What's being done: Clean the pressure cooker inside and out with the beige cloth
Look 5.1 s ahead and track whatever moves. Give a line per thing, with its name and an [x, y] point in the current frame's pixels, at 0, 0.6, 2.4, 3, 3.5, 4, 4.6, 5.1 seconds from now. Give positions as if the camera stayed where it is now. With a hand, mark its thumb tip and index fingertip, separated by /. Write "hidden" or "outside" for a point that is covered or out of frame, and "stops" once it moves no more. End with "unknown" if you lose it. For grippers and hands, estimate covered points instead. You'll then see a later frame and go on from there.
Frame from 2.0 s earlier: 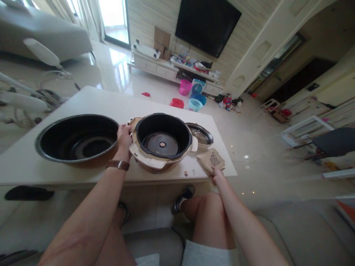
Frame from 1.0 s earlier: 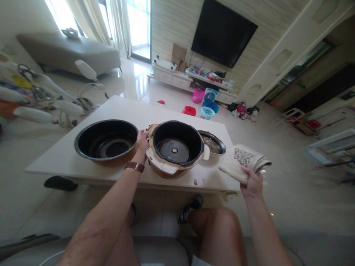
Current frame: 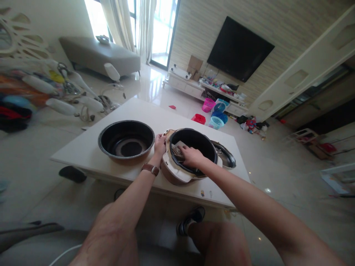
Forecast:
beige patterned cloth: [179, 151] [194, 144] [189, 156] [195, 165] [185, 136] [194, 156] [202, 152] [203, 128]
right hand: [182, 163]/[178, 150] [196, 141]/[194, 137] [195, 164]/[190, 163] [207, 167]/[200, 169] [198, 142]/[187, 142] [203, 155]/[197, 157] [207, 161]/[206, 163] [212, 143]/[206, 140]

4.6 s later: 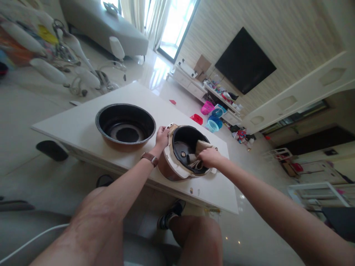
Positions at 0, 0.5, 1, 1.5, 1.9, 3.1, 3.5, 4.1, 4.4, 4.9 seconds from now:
beige patterned cloth: [200, 151] [207, 129] [194, 154] [188, 145] [183, 139] [231, 119] [190, 134] [195, 159] [196, 135] [183, 148]
right hand: [204, 161]/[201, 162] [213, 144]/[207, 141] [204, 155]/[199, 153] unknown

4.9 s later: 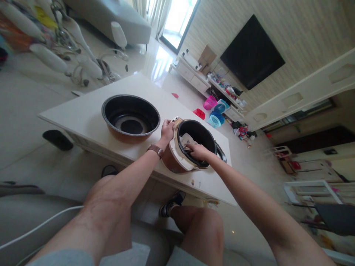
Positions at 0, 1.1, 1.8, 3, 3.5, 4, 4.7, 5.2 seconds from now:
beige patterned cloth: [187, 142] [203, 141] [195, 147] [198, 122] [184, 123] [233, 123] [207, 138] [196, 155]
right hand: [191, 154]/[185, 146] [212, 140]/[208, 137] [198, 152]/[192, 149] [199, 125]/[197, 119] [186, 138]/[182, 130] [235, 130]/[234, 123] [212, 149]/[206, 145] [203, 157]/[194, 156]

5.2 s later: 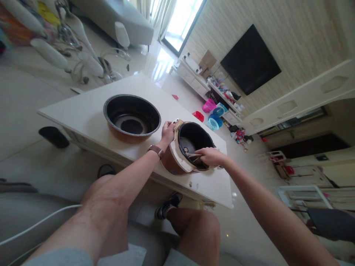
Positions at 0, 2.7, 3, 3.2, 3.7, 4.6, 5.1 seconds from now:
beige patterned cloth: [195, 157] [216, 184] stops
black-lined inner pot: [132, 118] [132, 118] [132, 119] [132, 119] [141, 62] [211, 134] [204, 142]
left hand: [175, 125]/[173, 125] [134, 123]/[116, 115] [128, 128]/[119, 127] [127, 130]/[118, 124] [121, 94]/[111, 75] [205, 138]/[204, 129] [203, 140]/[199, 132]
right hand: [202, 160]/[193, 157] [215, 220]/[214, 214] [215, 222]/[215, 217] [216, 222]/[215, 218] [212, 223]/[210, 221] stops

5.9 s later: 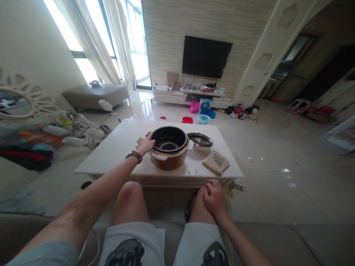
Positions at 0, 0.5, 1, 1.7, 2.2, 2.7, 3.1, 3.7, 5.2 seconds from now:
pressure cooker lid: [201, 141] [201, 141] [201, 141] [209, 140] [216, 139] [222, 129] [207, 124] [177, 121] [167, 142]
left hand: [154, 142]/[149, 140] [138, 153]/[136, 153] [145, 139]/[144, 141] unknown
right hand: [206, 187]/[204, 189] [203, 185]/[200, 187] [208, 173]/[210, 172] unknown

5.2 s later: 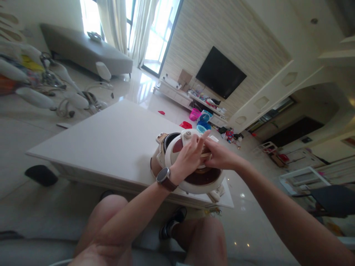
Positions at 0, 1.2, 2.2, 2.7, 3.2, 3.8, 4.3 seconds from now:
pressure cooker lid: [195, 163] [198, 164] [182, 153] stops
left hand: [203, 153]/[209, 132] [200, 165]/[210, 137] [151, 138]/[152, 137] [156, 139]/[157, 138] stops
right hand: [206, 162]/[192, 144] [208, 160]/[199, 153] [194, 146]/[189, 144] [196, 148]/[188, 144] [185, 142]/[191, 138] [186, 141]/[189, 137] [184, 143]/[186, 141]

